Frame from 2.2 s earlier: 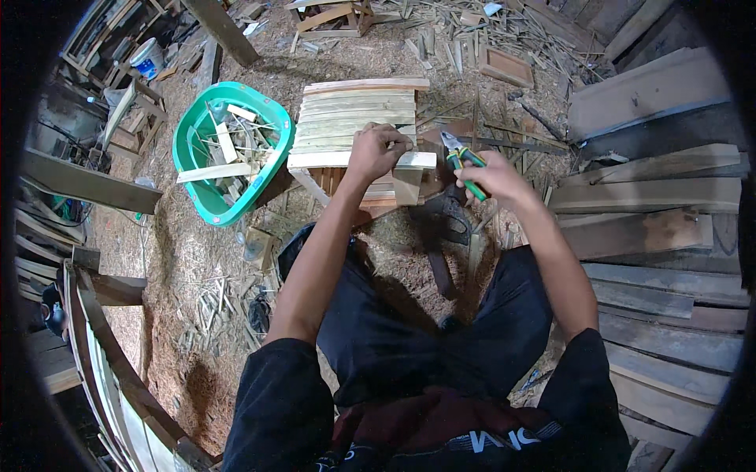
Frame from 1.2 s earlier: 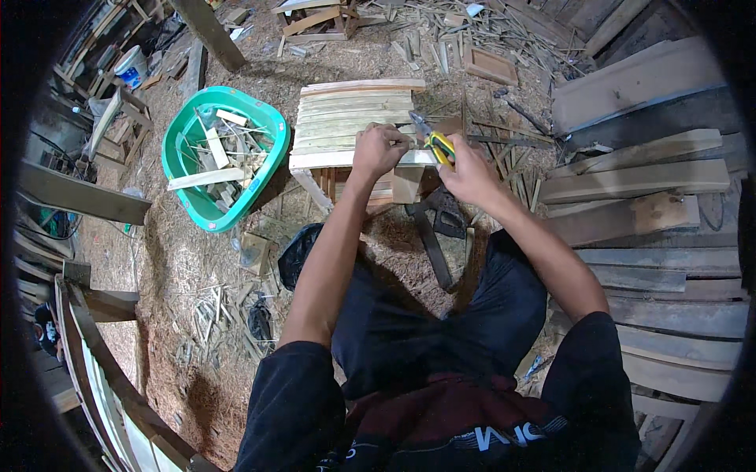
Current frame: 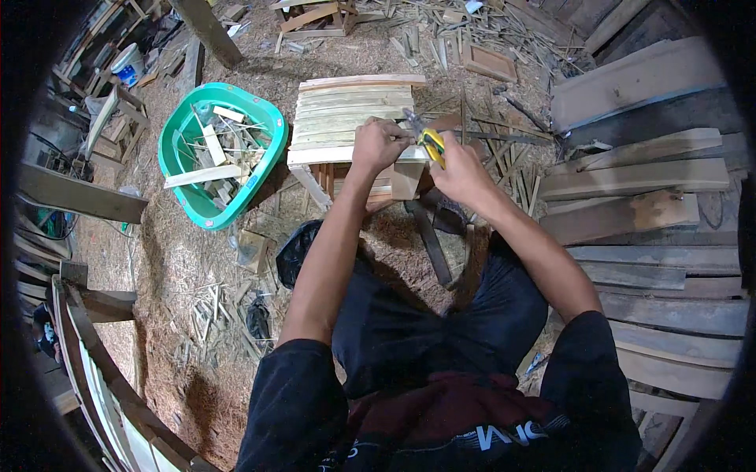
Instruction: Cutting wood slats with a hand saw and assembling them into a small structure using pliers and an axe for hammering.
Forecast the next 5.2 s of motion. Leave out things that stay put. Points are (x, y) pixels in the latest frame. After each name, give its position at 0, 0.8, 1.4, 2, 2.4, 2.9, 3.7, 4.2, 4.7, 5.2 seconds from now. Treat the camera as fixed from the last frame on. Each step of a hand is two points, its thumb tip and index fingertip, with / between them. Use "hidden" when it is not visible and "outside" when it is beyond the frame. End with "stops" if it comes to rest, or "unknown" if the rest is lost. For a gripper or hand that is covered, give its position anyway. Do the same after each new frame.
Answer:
yellow and green handled pliers: (425, 137) (440, 124) (437, 138) (416, 168) (401, 174) (401, 169) (397, 178) (406, 162) (387, 128) (387, 128)
left hand: (410, 139)/(406, 133) (406, 148)/(405, 134) (363, 128)/(344, 128) (348, 146)/(343, 145) (347, 151)/(345, 153) (349, 151)/(346, 154) (350, 151)/(346, 151) (348, 150)/(344, 150) (340, 150)/(326, 152) (377, 172)/(368, 165)
right hand: (436, 160)/(442, 139) (437, 145)/(449, 132) (412, 164)/(436, 147) (416, 196)/(431, 173) (410, 195)/(420, 167) (410, 186)/(412, 163) (411, 190)/(412, 173) (410, 185)/(416, 163) (382, 153)/(394, 130) (385, 155)/(396, 132)

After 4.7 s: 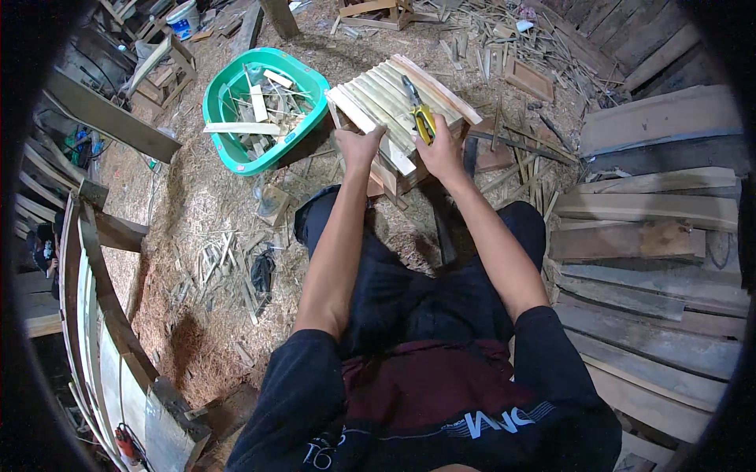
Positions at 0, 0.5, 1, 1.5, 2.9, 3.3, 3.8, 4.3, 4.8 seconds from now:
yellow and green handled pliers: (419, 111) (419, 111) (420, 111) (421, 115) (422, 146) (427, 141) (426, 149) (429, 145) (430, 135)
left hand: (374, 123)/(361, 123) (403, 146)/(397, 139) (402, 148)/(399, 144) (404, 148)/(400, 145) (388, 130)/(385, 129) stops
right hand: (411, 132)/(425, 113) (413, 134)/(426, 116) (413, 132)/(429, 114) (419, 137)/(432, 115) (432, 162)/(440, 144) (429, 163)/(435, 148) (429, 165)/(437, 148) (430, 160)/(438, 147) (426, 159)/(435, 151)

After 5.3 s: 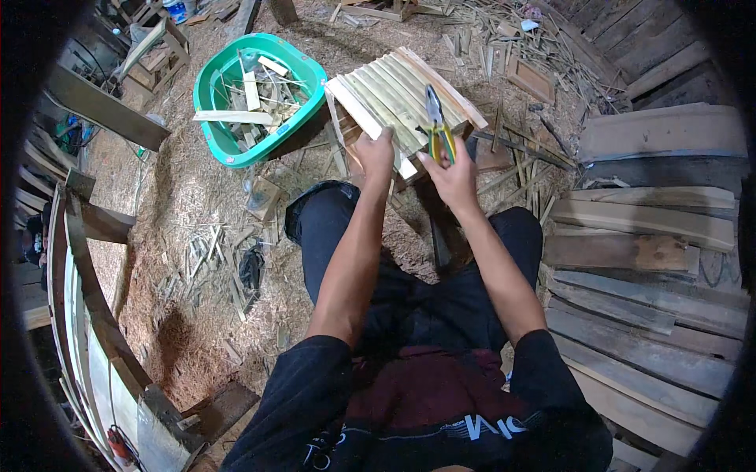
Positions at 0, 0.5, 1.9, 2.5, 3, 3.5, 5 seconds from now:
yellow and green handled pliers: (438, 125) (415, 123) (446, 203) (420, 215) stops
black plastic bag: (305, 201) (305, 201) (305, 201) (304, 216) (305, 217) (311, 217) (318, 209)
right hand: (426, 149)/(439, 138) (410, 147)/(425, 127) (441, 210)/(441, 213) (348, 205)/(349, 201) (339, 210)/(334, 205) (340, 206)/(338, 201) (393, 195)/(400, 200)

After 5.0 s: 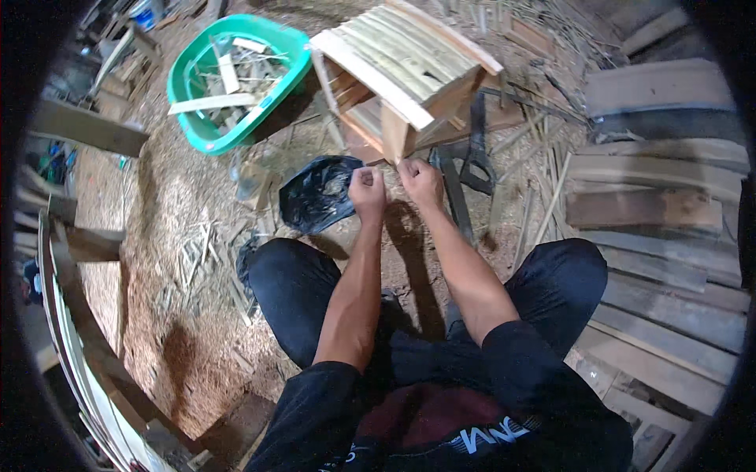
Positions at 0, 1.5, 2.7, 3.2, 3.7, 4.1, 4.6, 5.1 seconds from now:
axe with dark wooden handle: (452, 189) (503, 138) (504, 138) (502, 78) (459, 72) (459, 69) (472, 82) (460, 63)
left hand: (374, 166)/(374, 168) (405, 89)/(402, 83) (407, 96)/(405, 92) (409, 96)/(409, 92) (413, 102)/(410, 94) (412, 101)/(413, 97) (408, 120)/(411, 94) (406, 130)/(413, 91)
right hand: (399, 162)/(407, 167) (483, 137)/(486, 144) (480, 147)/(489, 148) (481, 120)/(498, 90) (476, 131)/(478, 91) (486, 131)/(485, 89) (483, 134)/(490, 97) (479, 123)/(479, 84)

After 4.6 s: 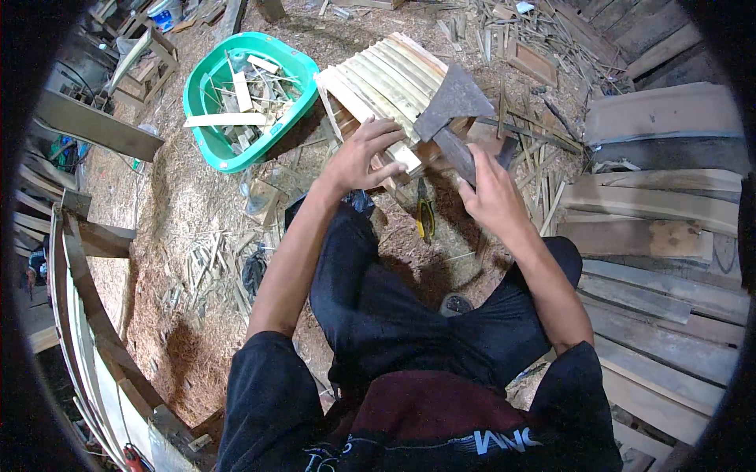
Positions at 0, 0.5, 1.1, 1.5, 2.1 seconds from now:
axe with dark wooden handle: (451, 132) (440, 118) (437, 130) (437, 129) (455, 97)
right hand: (465, 175)/(473, 140) (460, 166)/(462, 128) (462, 171)/(463, 133) (460, 169)/(461, 131) (467, 144)/(472, 106)

